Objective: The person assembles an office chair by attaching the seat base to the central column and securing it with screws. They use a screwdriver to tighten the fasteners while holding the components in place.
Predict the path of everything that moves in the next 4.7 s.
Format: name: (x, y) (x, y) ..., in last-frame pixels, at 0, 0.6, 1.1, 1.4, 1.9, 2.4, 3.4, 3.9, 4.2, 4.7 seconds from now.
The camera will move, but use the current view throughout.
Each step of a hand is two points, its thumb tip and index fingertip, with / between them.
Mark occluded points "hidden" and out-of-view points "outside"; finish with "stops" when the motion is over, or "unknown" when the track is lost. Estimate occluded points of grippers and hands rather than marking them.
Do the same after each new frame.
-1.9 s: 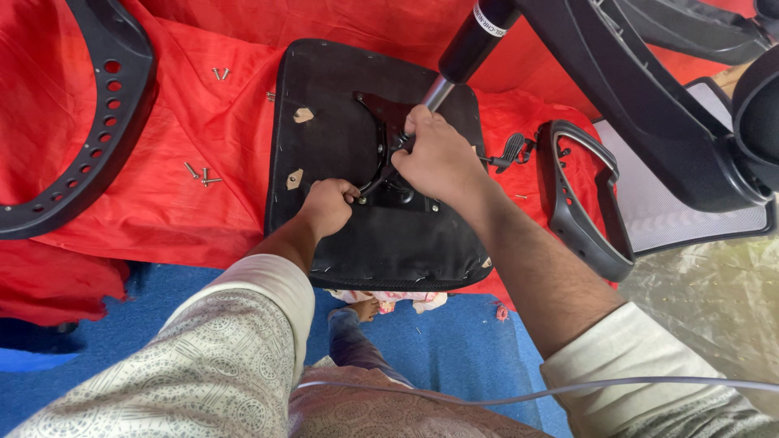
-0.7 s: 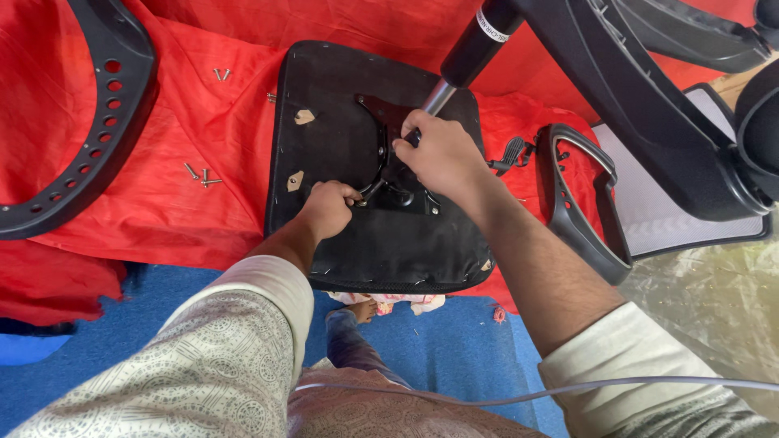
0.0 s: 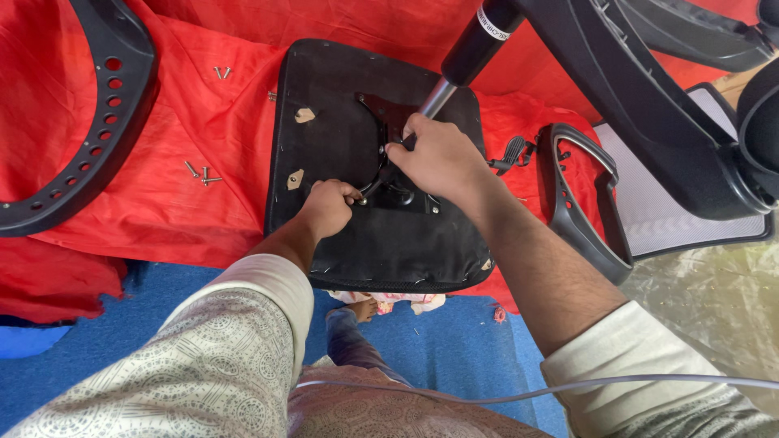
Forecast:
right hand: (394, 147)/(409, 137) (393, 145)/(402, 123) (397, 145)/(404, 122) (397, 140)/(404, 141) (394, 140)/(404, 143) (398, 142)/(412, 144) (399, 153)/(403, 142) (402, 167)/(410, 144) (395, 167)/(413, 164) (405, 176)/(408, 147)

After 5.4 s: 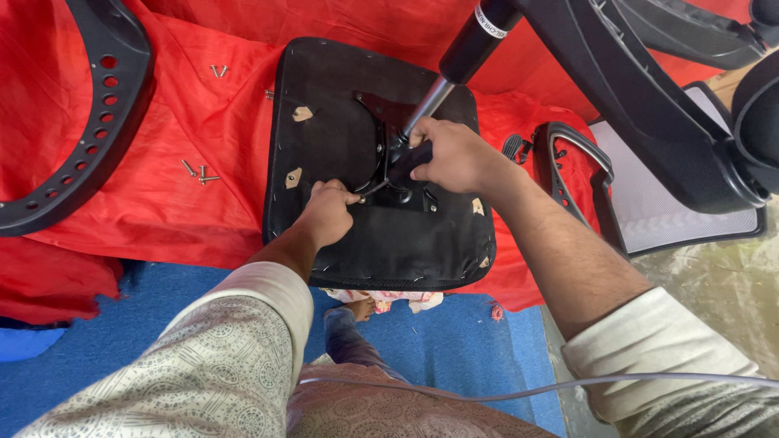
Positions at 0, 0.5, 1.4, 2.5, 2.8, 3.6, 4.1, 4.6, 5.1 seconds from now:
right hand: (412, 175)/(418, 153) (399, 167)/(416, 156) (407, 165)/(416, 157) (401, 164)/(419, 155) (403, 175)/(411, 144) (403, 170)/(416, 155) (401, 171)/(425, 164) (411, 181)/(414, 158) (406, 181)/(426, 159)

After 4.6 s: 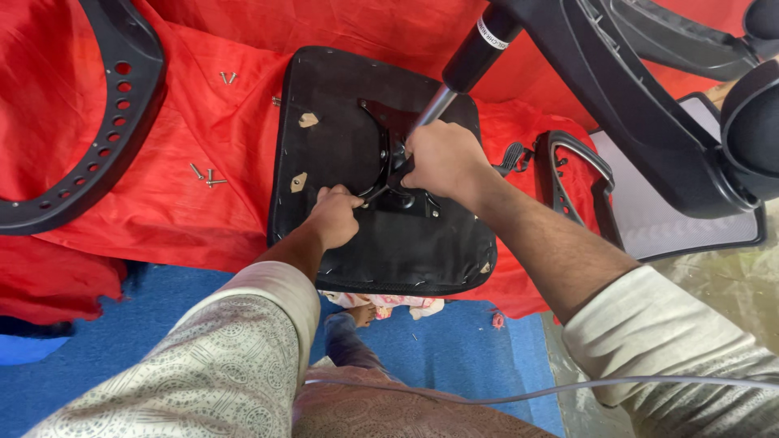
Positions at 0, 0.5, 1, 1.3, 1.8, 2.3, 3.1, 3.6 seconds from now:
right hand: (413, 185)/(417, 162) (409, 185)/(428, 164) (412, 181)/(409, 156) (404, 179)/(408, 162) (412, 183)/(435, 181) (413, 179)/(417, 158) (416, 192)/(429, 158) (415, 182)/(419, 162)

